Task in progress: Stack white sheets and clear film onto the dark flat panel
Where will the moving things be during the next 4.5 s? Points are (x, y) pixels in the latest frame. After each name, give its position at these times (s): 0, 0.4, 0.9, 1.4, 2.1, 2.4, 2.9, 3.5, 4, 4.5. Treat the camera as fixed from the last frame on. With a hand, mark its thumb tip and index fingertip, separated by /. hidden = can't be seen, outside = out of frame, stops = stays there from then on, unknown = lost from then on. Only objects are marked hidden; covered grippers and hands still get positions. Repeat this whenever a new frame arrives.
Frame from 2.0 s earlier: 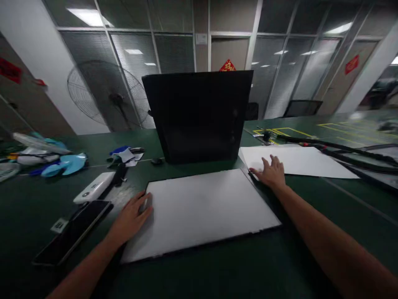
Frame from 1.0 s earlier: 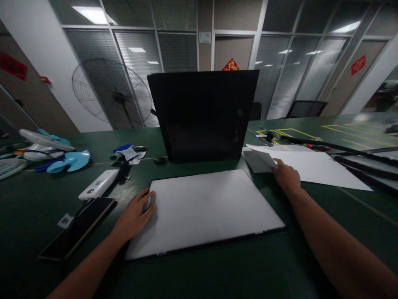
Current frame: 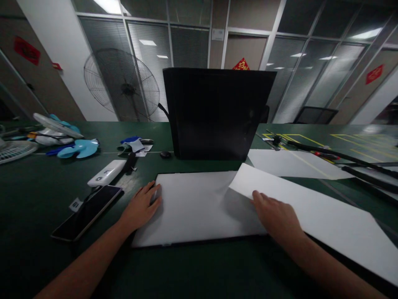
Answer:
opaque white sheet: (317, 216) (229, 203) (210, 203) stops
frosted translucent film: (295, 164) (295, 164) (295, 164) (295, 164) (309, 205) (229, 201) (203, 203) (211, 205) stops
left hand: (160, 197)/(160, 186) (159, 192)/(162, 187) (162, 198)/(159, 185) (161, 196)/(161, 185) (161, 196)/(161, 184) (159, 192)/(161, 185) (162, 199)/(158, 184) (163, 198)/(161, 184) (166, 201)/(163, 183) (168, 206)/(164, 184)
right hand: (258, 203)/(254, 200) (186, 238)/(180, 222) (165, 259)/(163, 230) (262, 174)/(266, 167) (248, 180)/(251, 182) (185, 233)/(183, 230) (151, 266)/(155, 225) (216, 247)/(205, 218) (213, 248)/(205, 212) (216, 245)/(209, 234)

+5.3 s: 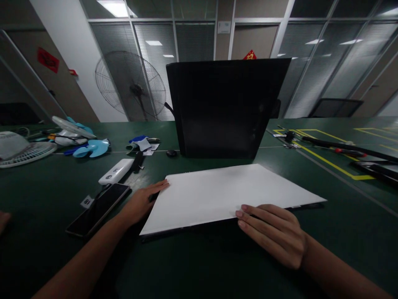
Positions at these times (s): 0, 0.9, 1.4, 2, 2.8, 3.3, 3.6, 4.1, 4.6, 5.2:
dark flat panel: (211, 223) (288, 205) (324, 196) hidden hidden (217, 221) (223, 210) stops
opaque white sheet: (223, 194) (307, 184) (352, 179) (341, 174) (323, 168) stops
frosted translucent film: (223, 194) (310, 182) (353, 177) hidden hidden hidden hidden hidden hidden hidden
glossy clear film: hidden hidden hidden hidden hidden (246, 192) (247, 190) (219, 206) (224, 209) (224, 209)
left hand: (163, 199)/(169, 183) (168, 198)/(171, 185) (168, 197)/(172, 187) (167, 198)/(171, 187) (169, 198)/(172, 187) (171, 200)/(172, 185) (171, 199)/(171, 183) (169, 196)/(170, 182) (173, 203)/(173, 186) (172, 202)/(173, 185)

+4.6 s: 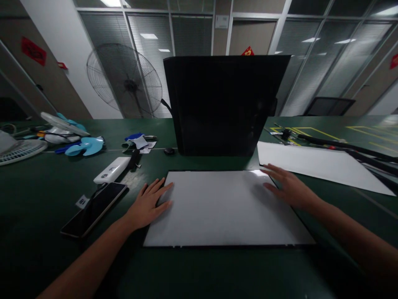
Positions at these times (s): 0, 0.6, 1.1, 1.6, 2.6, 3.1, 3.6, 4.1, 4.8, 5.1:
opaque white sheet: (318, 165) (318, 165) (318, 165) (318, 165) (326, 171) (337, 200) (245, 207) (223, 207) stops
frosted translucent film: hidden hidden hidden hidden hidden (325, 165) (325, 165) (325, 165) (336, 173) (333, 182)
frosted translucent film: (318, 165) (319, 166) (308, 215) (224, 207) (222, 207) (222, 207) (222, 207) hidden hidden hidden
left hand: (172, 202)/(172, 184) (171, 200)/(172, 183) (170, 200)/(169, 181) (169, 200)/(169, 182) (173, 203)/(170, 182) (173, 201)/(169, 181) (167, 193)/(170, 182) (171, 200)/(166, 180) stops
right hand: (265, 185)/(260, 170) (286, 170)/(285, 168) (249, 211)/(243, 203) (177, 257)/(176, 227) (291, 170)/(290, 168) (290, 185)/(294, 184) (217, 238)/(207, 228) (198, 242)/(195, 219) (282, 170)/(285, 171) (284, 177)/(286, 179)

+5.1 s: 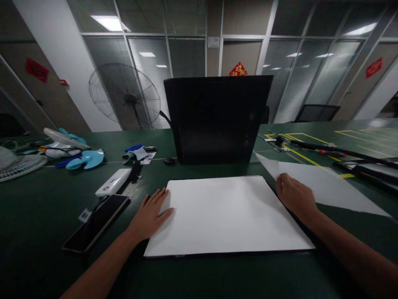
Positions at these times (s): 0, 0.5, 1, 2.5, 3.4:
dark flat panel: hidden hidden hidden (285, 238) (220, 240)
opaque white sheet: (221, 213) (221, 213) (221, 213) (221, 207) (225, 206)
frosted translucent film: (320, 184) (237, 213) (219, 215) (216, 205) (221, 204)
left hand: (173, 208)/(169, 191) (171, 206)/(169, 192) (171, 208)/(169, 191) (162, 198)/(170, 191) (165, 209)/(173, 192)
right hand: (279, 182)/(281, 184) (200, 255)/(199, 240) (188, 277)/(177, 245) (223, 260)/(212, 249) (241, 248)/(227, 239)

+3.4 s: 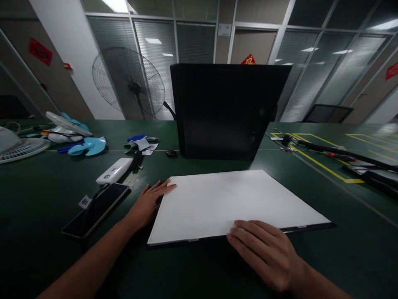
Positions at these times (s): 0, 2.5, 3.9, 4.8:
dark flat panel: (221, 238) (309, 250) (214, 213) (214, 213)
opaque white sheet: (229, 203) (310, 167) stops
left hand: (165, 201)/(174, 185) (174, 199)/(175, 185) (176, 205)/(171, 191) (184, 213)/(189, 195)
right hand: (245, 249)/(229, 238) outside/(298, 288) (273, 180)/(283, 176) (298, 170)/(305, 177)

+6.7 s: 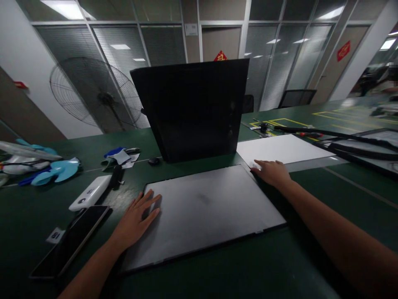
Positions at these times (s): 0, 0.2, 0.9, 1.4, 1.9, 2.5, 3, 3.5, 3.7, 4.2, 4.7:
opaque white sheet: (283, 151) (287, 151) (216, 191) (211, 197) (200, 211) stops
frosted translucent film: hidden hidden (276, 150) (276, 150) (276, 150) (276, 150) (283, 151) (274, 203) (251, 206) (218, 206) (199, 209)
right hand: (253, 168)/(256, 163) (261, 163)/(263, 167) (195, 264)/(187, 228) (224, 197)/(229, 182) (208, 248)/(204, 205) (223, 207)/(212, 189) (257, 165)/(261, 167) (217, 201)/(219, 203) (202, 244)/(194, 215) (202, 247)/(193, 219) (210, 218)/(210, 200)

